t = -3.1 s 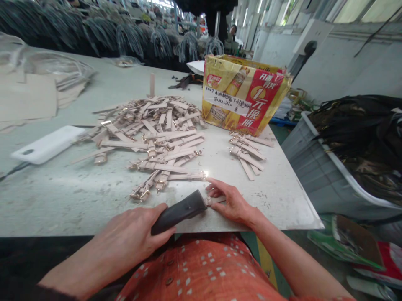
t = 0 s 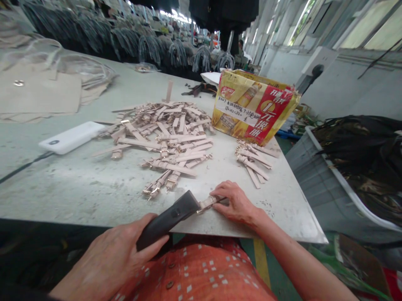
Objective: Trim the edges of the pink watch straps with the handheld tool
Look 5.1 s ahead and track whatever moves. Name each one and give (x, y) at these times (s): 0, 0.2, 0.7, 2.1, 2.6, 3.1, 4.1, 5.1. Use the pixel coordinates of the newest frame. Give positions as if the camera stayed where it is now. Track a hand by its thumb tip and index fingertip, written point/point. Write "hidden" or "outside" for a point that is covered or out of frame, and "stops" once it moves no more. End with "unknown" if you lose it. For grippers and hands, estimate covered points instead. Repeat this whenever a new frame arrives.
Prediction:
black handheld electric trimmer: (168, 220) (177, 220) (192, 210) (190, 211) (175, 205) (177, 206) (182, 208) (176, 208)
left hand: (162, 232)/(158, 233) (170, 234)/(163, 234) (185, 220)/(180, 223) (184, 222)/(178, 223) (171, 217)/(164, 218) unknown
right hand: (214, 206)/(208, 200) (211, 208)/(208, 203) (211, 206)/(206, 204) (213, 203)/(206, 206) (214, 204)/(210, 206) (209, 208)/(208, 208) (211, 207)/(205, 208) (207, 198)/(207, 204)

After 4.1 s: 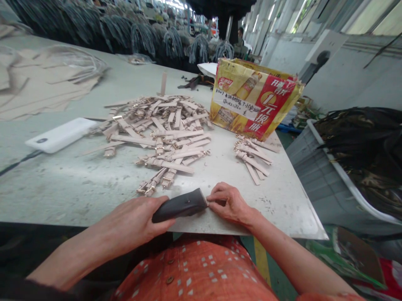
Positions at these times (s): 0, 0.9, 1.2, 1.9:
left hand: (173, 218)/(168, 217) (166, 217)/(164, 218) (165, 220)/(163, 217) (170, 220)/(165, 217)
right hand: (209, 205)/(203, 205) (205, 196)/(205, 202) (207, 195)/(203, 201) (215, 204)/(200, 189)

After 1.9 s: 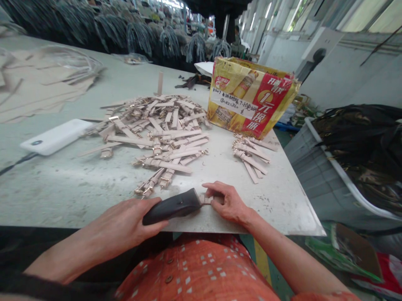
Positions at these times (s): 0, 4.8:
right hand: (213, 203)/(199, 189) (223, 199)/(214, 173)

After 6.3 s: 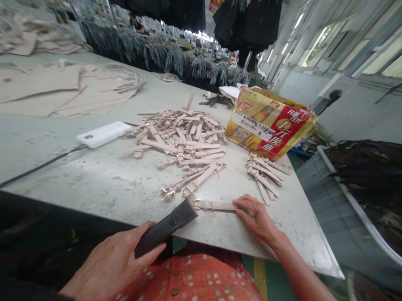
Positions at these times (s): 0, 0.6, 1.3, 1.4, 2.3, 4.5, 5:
black handheld electric trimmer: (166, 227) (174, 219) (182, 216) (180, 218) (186, 214) (176, 215) (173, 221)
pink strap with buckle: (219, 207) (216, 212) (220, 213) (220, 213) (224, 213) (222, 221) (219, 224)
left hand: (159, 242)/(156, 242) (168, 233)/(161, 234) (177, 228)/(171, 232) (175, 230)/(169, 233) (180, 226)/(173, 228) (172, 227)/(165, 226) (163, 233)/(154, 238)
right hand: (236, 211)/(229, 207) (214, 215)/(208, 212) (212, 215)/(210, 214) (212, 216)/(210, 214) (210, 205)/(209, 211) (218, 221)/(215, 226) (216, 223)/(209, 224)

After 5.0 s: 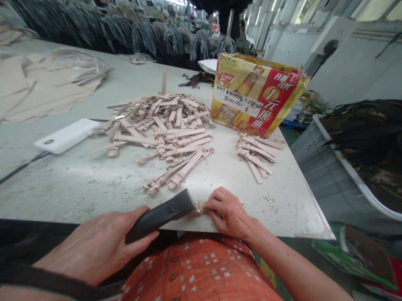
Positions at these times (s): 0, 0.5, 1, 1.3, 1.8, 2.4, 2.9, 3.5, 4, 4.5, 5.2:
black handheld electric trimmer: (161, 216) (159, 213) (167, 221) (176, 226) (191, 213) (185, 216) (186, 212) (187, 207) (153, 219) (152, 223) (143, 219)
pink strap with buckle: (212, 209) (205, 212) (214, 209) (217, 210) (223, 205) (220, 207) (215, 207) (219, 205) (253, 143) hidden hidden
pink strap with buckle: (187, 168) (187, 168) (187, 168) (187, 168) (187, 168) (187, 168) (187, 168) (187, 168) (187, 168) (184, 171) (196, 199)
left hand: (150, 229)/(144, 234) (150, 228)/(140, 233) (158, 235)/(152, 241) (165, 243)/(161, 241) (181, 224)/(175, 224) (177, 229)/(170, 232) unknown
right hand: (208, 209)/(200, 211) (198, 214)/(189, 212) (211, 213)/(208, 212) (208, 213)/(205, 210) (215, 211)/(203, 187) (214, 212)/(203, 189) (214, 213)/(203, 186) (214, 209)/(207, 182) (247, 146)/(246, 141) (184, 180)/(178, 178) (190, 205)/(181, 203)

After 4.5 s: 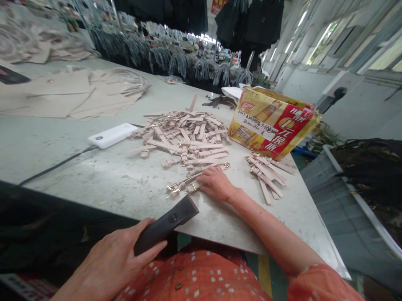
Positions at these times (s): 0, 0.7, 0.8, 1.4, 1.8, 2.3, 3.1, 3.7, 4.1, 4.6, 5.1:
black handheld electric trimmer: (167, 224) (160, 219) (158, 220) (175, 214) (177, 214) (178, 218) (187, 218) (194, 206) (198, 214) (182, 214) (188, 202)
pink strap with buckle: (202, 180) (210, 208) (208, 209) (213, 209) (215, 211) (216, 214) (221, 212) (222, 212) (226, 213) (220, 211) (221, 204)
left hand: (160, 239)/(157, 237) (154, 234)/(151, 230) (150, 234)/(150, 230) (173, 226)/(165, 230) (174, 227)/(165, 232) (175, 232)/(167, 238) (180, 229)/(171, 234) (188, 218)/(180, 217) (190, 225)/(184, 225) (177, 225)/(170, 226) (184, 213)/(177, 211)
right hand: (199, 188)/(194, 186) (203, 214)/(194, 210) (202, 213)/(191, 206) (207, 214)/(201, 210) (216, 214)/(206, 217) (222, 218)/(205, 215) (218, 218)/(212, 205) (220, 218)/(214, 193) (221, 219)/(214, 195) (219, 219)/(213, 207) (221, 206)/(216, 206)

